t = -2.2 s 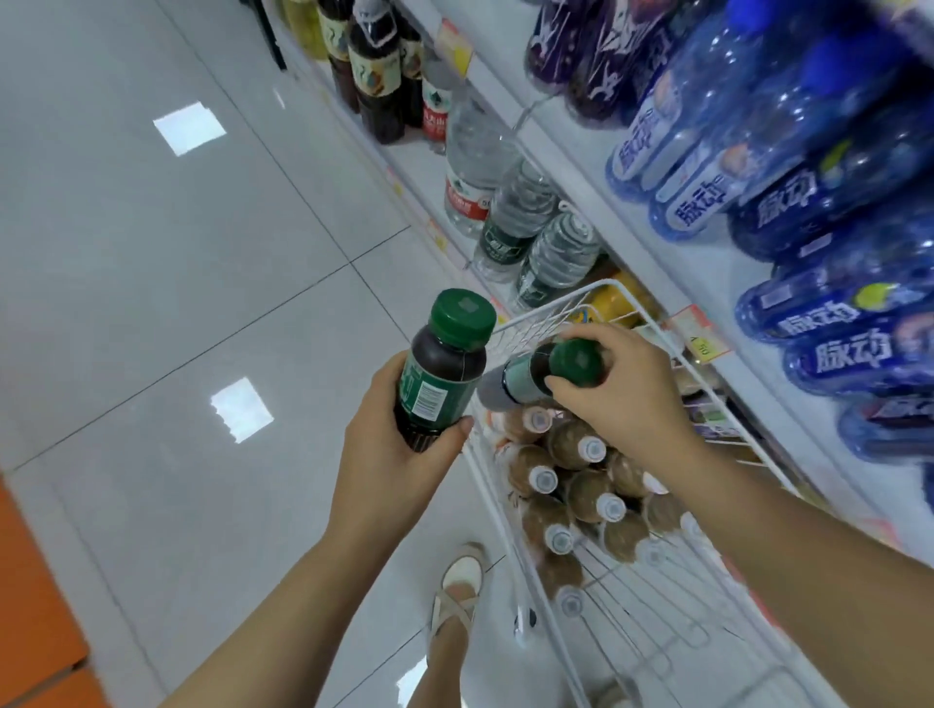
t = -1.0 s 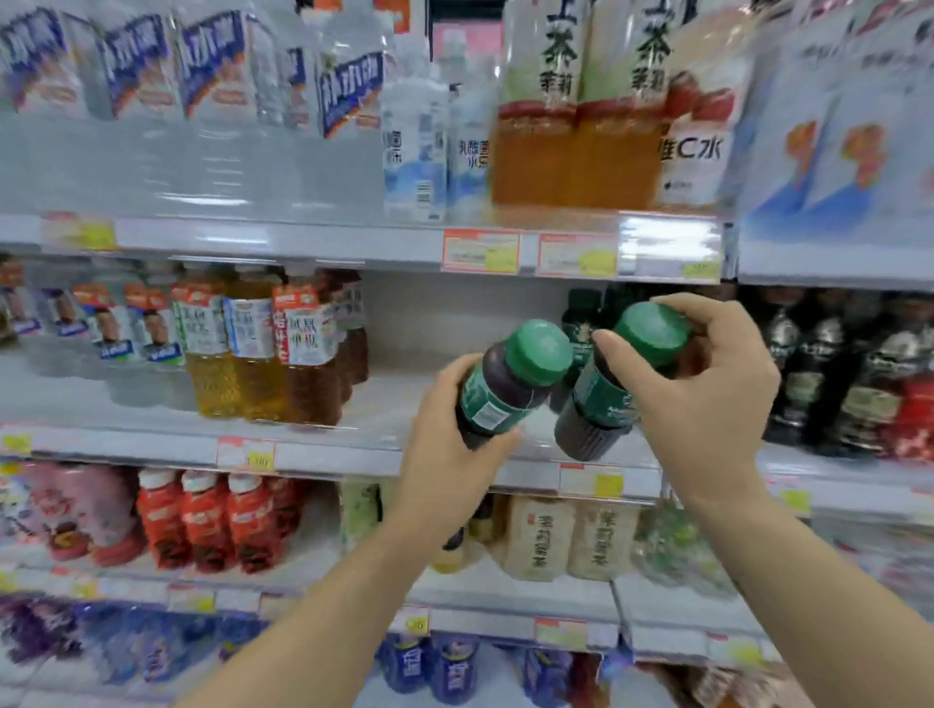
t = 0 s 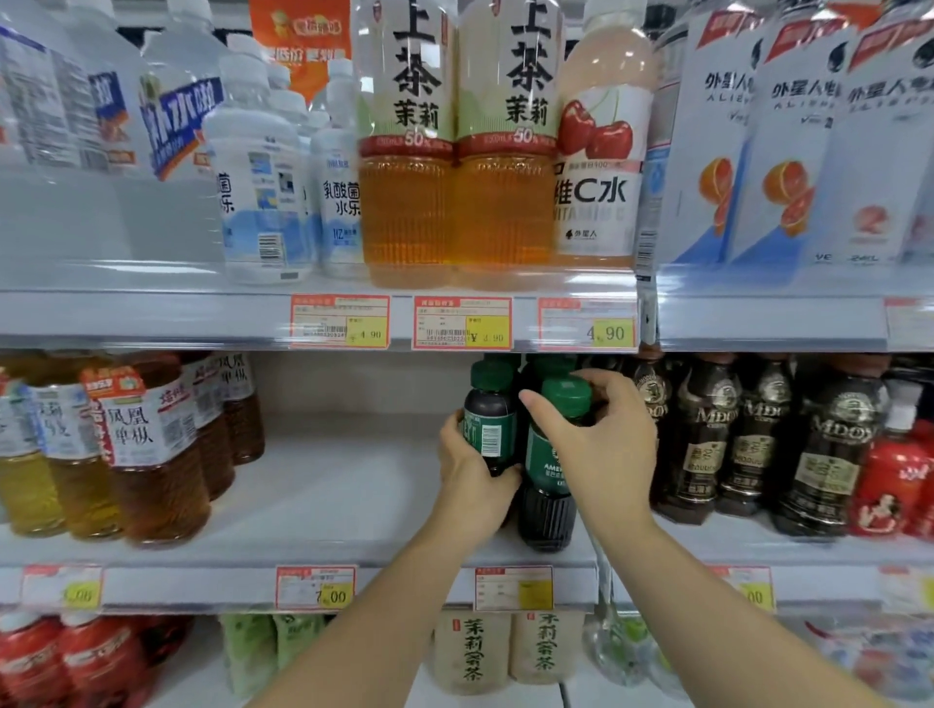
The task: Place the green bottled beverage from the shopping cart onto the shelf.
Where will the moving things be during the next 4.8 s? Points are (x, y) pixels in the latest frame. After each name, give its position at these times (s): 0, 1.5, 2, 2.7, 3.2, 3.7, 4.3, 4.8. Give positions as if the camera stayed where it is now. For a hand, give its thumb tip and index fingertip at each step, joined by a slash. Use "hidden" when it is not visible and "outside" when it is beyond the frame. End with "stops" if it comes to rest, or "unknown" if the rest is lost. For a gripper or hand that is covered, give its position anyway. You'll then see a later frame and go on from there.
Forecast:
green-capped Starbucks coffee bottle: (490, 423) (492, 425) (496, 366) stops
left hand: (517, 466)/(473, 406) (507, 469)/(476, 415) (455, 501)/(439, 432) outside outside outside outside outside
right hand: (527, 388)/(567, 368) (528, 499)/(562, 447) (516, 517)/(540, 465) outside outside outside outside outside

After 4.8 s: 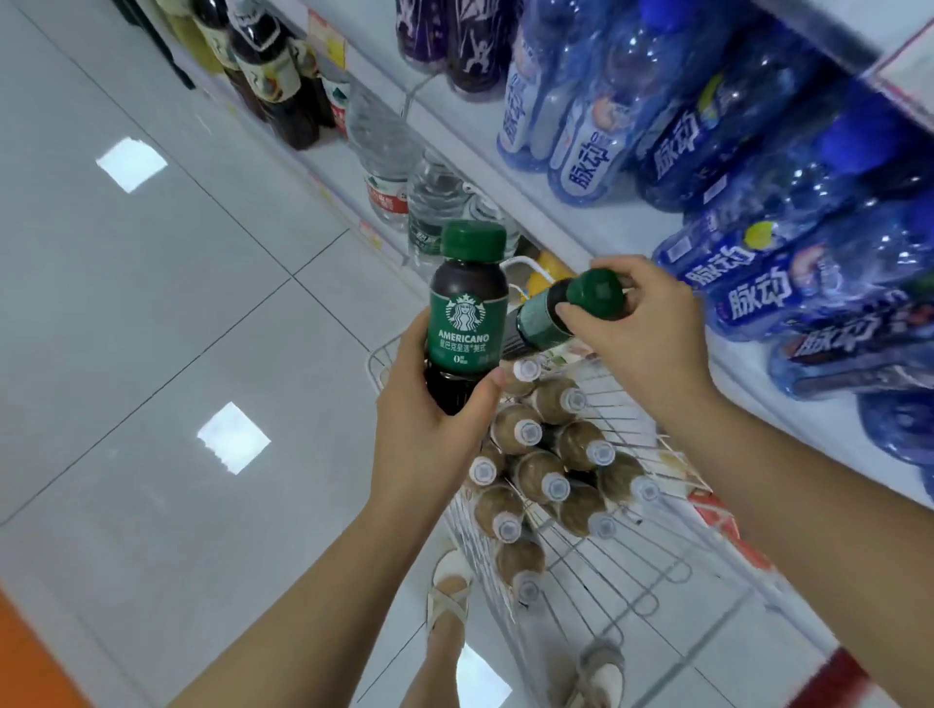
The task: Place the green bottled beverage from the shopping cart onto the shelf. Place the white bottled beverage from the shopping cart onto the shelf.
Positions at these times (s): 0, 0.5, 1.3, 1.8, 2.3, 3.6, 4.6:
white-capped latte bottle: (518, 374) hidden hidden hidden hidden (513, 372) (619, 395)
white-capped latte bottle: (455, 416) (455, 416) (455, 416) (455, 416) (455, 416) (455, 416) (491, 394)

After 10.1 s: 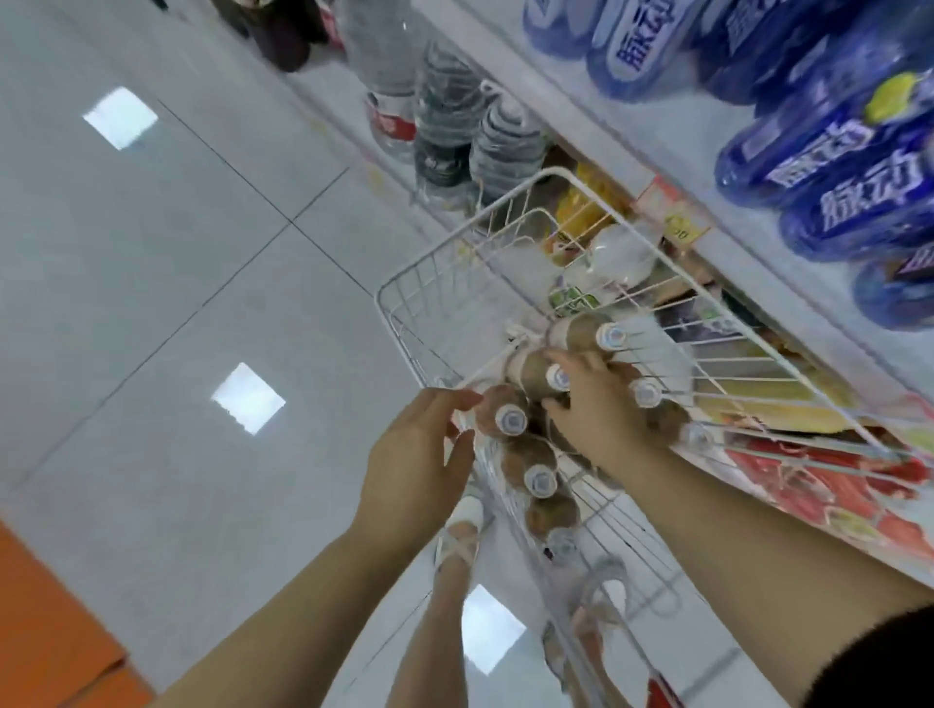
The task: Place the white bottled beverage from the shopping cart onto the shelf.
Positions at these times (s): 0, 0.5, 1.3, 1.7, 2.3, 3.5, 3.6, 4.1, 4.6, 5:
white-capped latte bottle: (537, 374) (648, 382) hidden hidden hidden hidden hidden hidden hidden hidden
white-capped latte bottle: (502, 412) (507, 417) (752, 328) hidden hidden hidden hidden hidden hidden hidden
left hand: (470, 427)/(483, 397) (522, 419)/(538, 383) (899, 378)/outside unknown
right hand: (547, 395)/(546, 350) (660, 399)/(674, 359) unknown

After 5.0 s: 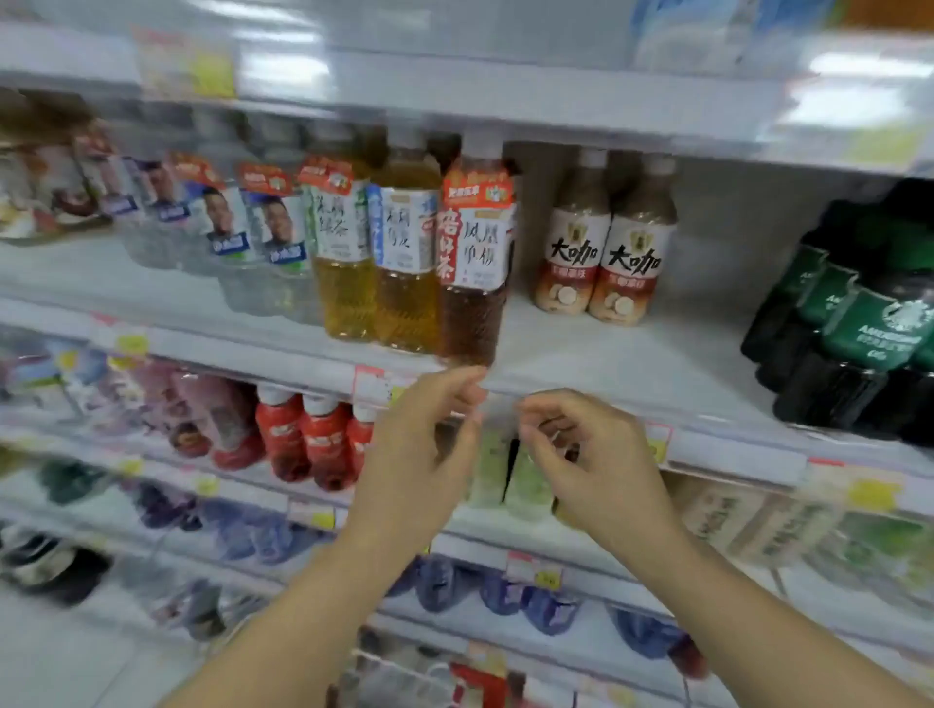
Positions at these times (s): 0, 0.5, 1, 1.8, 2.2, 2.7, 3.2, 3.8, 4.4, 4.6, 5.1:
white-capped latte bottle: outside outside outside outside outside (180, 652) (402, 396) (633, 324) (601, 265) (594, 265) (573, 271)
white-capped latte bottle: hidden outside outside outside outside (330, 614) (537, 367) (692, 311) (649, 297) (637, 302) (625, 292)
left hand: (480, 408)/(493, 371) outside outside outside outside outside/(139, 659) (445, 503)/(350, 383) (642, 400)/(615, 287) (640, 311)/(570, 247) (631, 310)/(559, 244) (593, 333)/(540, 262)
right hand: (524, 427)/(508, 409) outside outside/(308, 692) (280, 704)/(293, 678) outside (287, 611)/(287, 584) (541, 322)/(571, 240) (765, 231)/(822, 174) (644, 294)/(698, 232) (622, 344)/(689, 283) (629, 324)/(660, 293)

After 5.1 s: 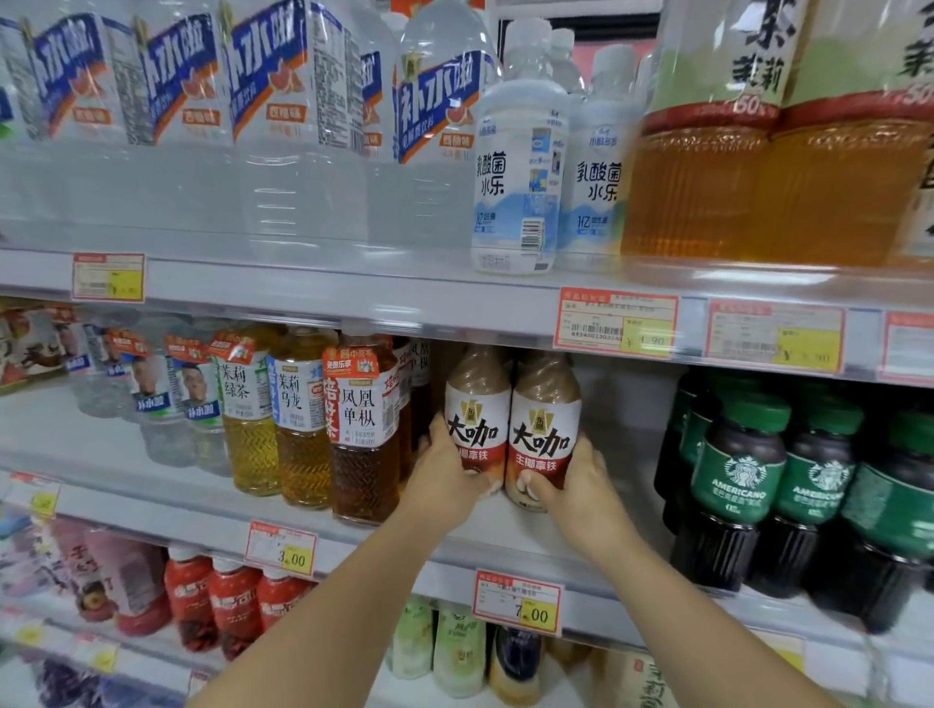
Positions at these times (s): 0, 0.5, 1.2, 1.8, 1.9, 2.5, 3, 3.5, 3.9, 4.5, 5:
white-capped latte bottle: (477, 416) (478, 410) hidden hidden hidden hidden hidden hidden hidden (430, 486) hidden
white-capped latte bottle: (543, 428) (539, 421) hidden hidden hidden hidden hidden hidden hidden (504, 475) hidden
white-capped latte bottle: outside outside outside outside outside outside outside outside outside (356, 539) (477, 432)
white-capped latte bottle: outside outside outside outside outside outside outside outside outside (482, 577) (561, 489)
left hand: (496, 478)/(448, 408) (501, 464)/(444, 396) outside outside outside outside outside outside outside (384, 651)/(296, 566) (507, 504)/(448, 423)
right hand: (524, 470)/(556, 436) (524, 464)/(549, 431) outside outside outside outside outside outside outside (490, 558)/(496, 529) (572, 454)/(573, 409)

